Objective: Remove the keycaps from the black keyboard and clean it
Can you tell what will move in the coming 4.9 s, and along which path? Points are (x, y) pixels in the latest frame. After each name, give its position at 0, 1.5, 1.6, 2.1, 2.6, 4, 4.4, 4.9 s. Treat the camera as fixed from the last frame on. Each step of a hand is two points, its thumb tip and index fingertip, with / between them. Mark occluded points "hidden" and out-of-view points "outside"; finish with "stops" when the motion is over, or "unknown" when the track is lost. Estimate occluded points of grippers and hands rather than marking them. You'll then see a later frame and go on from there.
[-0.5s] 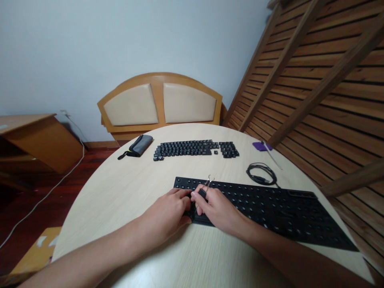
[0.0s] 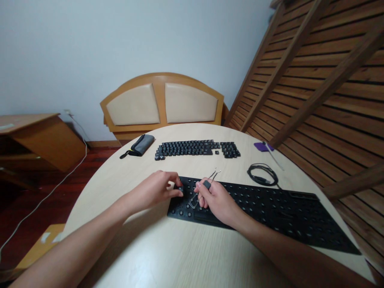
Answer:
black keyboard: (252, 208) (252, 208) (252, 208) (251, 215) (250, 213) (247, 212) (239, 213) (237, 213)
wire keycap puller: (206, 186) (204, 188) (204, 188) (224, 177) (241, 192) (235, 200) (228, 201) (226, 198)
small black keycap: (179, 188) (166, 156) stops
black spacebar keycap: (209, 217) (209, 217) (209, 217) (209, 217) (209, 217) (209, 217) (209, 217) (213, 226)
left hand: (183, 193)/(180, 191) (166, 158)/(168, 157) (166, 158)/(168, 157) (195, 189)/(198, 189) (211, 223)/(213, 216) (209, 226)/(204, 220) (212, 231)/(208, 223) (210, 230)/(208, 221)
right hand: (195, 182)/(196, 192) (192, 184)/(194, 197) (192, 185)/(194, 197) (211, 176)/(213, 188) (228, 195)/(232, 202) (223, 206)/(227, 210) (216, 205)/(222, 213) (212, 198)/(221, 209)

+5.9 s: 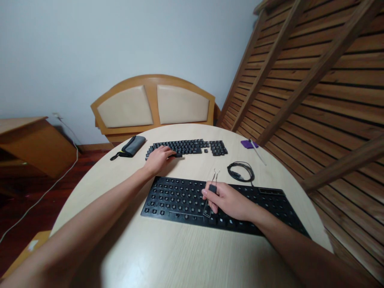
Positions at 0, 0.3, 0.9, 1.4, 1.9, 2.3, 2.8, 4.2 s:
black keyboard: (222, 206) (222, 206) (222, 206) (222, 206) (222, 206) (222, 206) (219, 205) (210, 203)
wire keycap puller: (212, 190) (212, 190) (213, 191) (212, 193) (214, 191) (212, 198) (220, 191) (210, 197)
left hand: (174, 157)/(176, 155) (175, 158)/(176, 157) (166, 156)/(166, 151) (157, 159)/(159, 156) (158, 159)/(159, 155) (176, 177)/(179, 173) (190, 229)/(201, 188) (206, 233)/(195, 222)
right hand: (200, 190)/(206, 200) (200, 191)/(206, 201) (201, 192)/(206, 202) (200, 195)/(205, 204) (202, 194)/(208, 202) (200, 203)/(205, 211) (206, 195)/(215, 204) (197, 199)/(203, 210)

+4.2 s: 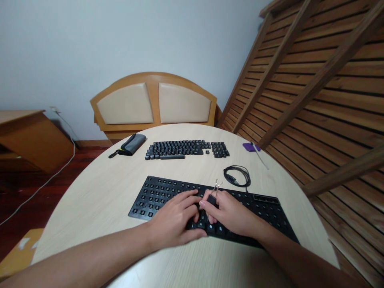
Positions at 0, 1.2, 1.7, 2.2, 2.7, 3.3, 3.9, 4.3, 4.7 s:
black keyboard: (211, 206) (212, 210) (212, 210) (212, 210) (212, 210) (203, 214) (188, 215) stops
wire keycap puller: (212, 200) (219, 191) (216, 195) (215, 196) (221, 192) (222, 194) (190, 215) (176, 216) (176, 217)
small black keycap: (202, 225) (187, 169) (186, 156) stops
left hand: (207, 238)/(196, 225) (188, 172)/(188, 168) (189, 158)/(190, 156) (187, 158)/(189, 155) (191, 164)/(195, 160) (198, 214)/(207, 192) (195, 223)/(201, 218) (178, 215)/(177, 217) (179, 220)/(184, 225)
right hand: (198, 202)/(205, 214) (204, 191)/(209, 203) (203, 196)/(208, 207) (203, 197)/(207, 207) (208, 195)/(211, 202) (213, 198)/(207, 198) (191, 223)/(190, 225) (188, 251)/(193, 228) (188, 247)/(191, 231)

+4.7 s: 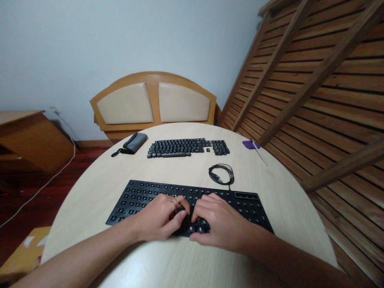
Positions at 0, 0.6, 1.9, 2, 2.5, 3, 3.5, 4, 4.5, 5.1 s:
wire keycap puller: (180, 211) (179, 214) (175, 188) (175, 187) (177, 188) (178, 191) (184, 212) (185, 213) (181, 208) (181, 194)
small black keycap: (182, 228) (182, 228) (200, 163) (199, 159) (193, 154) stops
small black keycap: (192, 229) (192, 229) (192, 229) (192, 229) (192, 229) (192, 229) (192, 229) (192, 229) (200, 229) (206, 159)
left hand: (183, 214)/(188, 219) (184, 218)/(186, 222) (180, 185)/(186, 190) (180, 185)/(187, 190) (181, 186)/(188, 191) (182, 190)/(188, 199) (190, 213)/(193, 219) (196, 213)/(193, 224) (189, 204)/(189, 217) (184, 192)/(192, 195)
right hand: (192, 240)/(194, 225) (191, 237)/(194, 226) (201, 165)/(202, 163) (200, 161)/(200, 159) (197, 155)/(196, 153) (197, 157)/(196, 150) (205, 245)/(202, 226) (201, 240)/(202, 228) (202, 237)/(207, 229) (206, 161)/(206, 159)

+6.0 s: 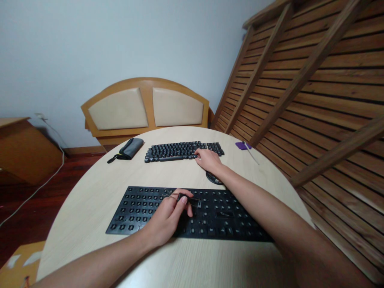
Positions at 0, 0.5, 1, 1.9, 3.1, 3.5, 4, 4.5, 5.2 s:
wire keycap puller: (182, 197) (189, 213) (191, 215) (194, 218) (190, 207) (190, 207) (203, 217) (211, 216) (203, 205)
small black keycap: (211, 233) (211, 233) (211, 233) (211, 231) (201, 156) stops
left hand: (186, 195)/(193, 208) (197, 212)/(200, 216) (201, 220)/(197, 233) (200, 221)/(201, 231) (197, 208)/(199, 215) (196, 209)/(198, 217) (212, 224)/(207, 232) (219, 224)/(216, 233) (210, 205)/(211, 213)
right hand: (198, 158)/(195, 155) (210, 211)/(211, 207) (212, 239)/(212, 226) (211, 237)/(215, 232) (203, 158)/(201, 156) (204, 159)/(201, 155) (222, 220)/(220, 216) (224, 237)/(222, 231) (225, 232)/(228, 227)

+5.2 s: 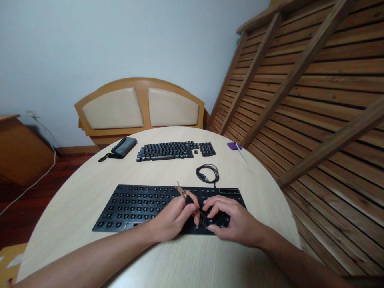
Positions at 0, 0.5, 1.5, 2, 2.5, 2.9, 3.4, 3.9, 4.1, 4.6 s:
wire keycap puller: (189, 201) (189, 199) (191, 201) (192, 201) (191, 200) (195, 211) (200, 218) (199, 216) (198, 216) (193, 210)
small black keycap: (209, 223) (201, 156) (195, 155) stops
left hand: (195, 201)/(197, 209) (196, 200)/(196, 210) (198, 203)/(198, 210) (198, 204)/(198, 211) (199, 204)/(198, 212) (204, 217)/(201, 227) (211, 230)/(208, 227) (210, 227)/(206, 227) (208, 225)/(205, 230) (203, 217)/(204, 220)
right hand: (210, 227)/(213, 222) (202, 159)/(202, 156) (199, 158)/(196, 155) (207, 157)/(203, 154) (205, 158)/(202, 158) (207, 180)/(206, 180) (215, 237)/(213, 225) (211, 235)/(211, 226) (211, 236)/(212, 227) (212, 234)/(217, 227)

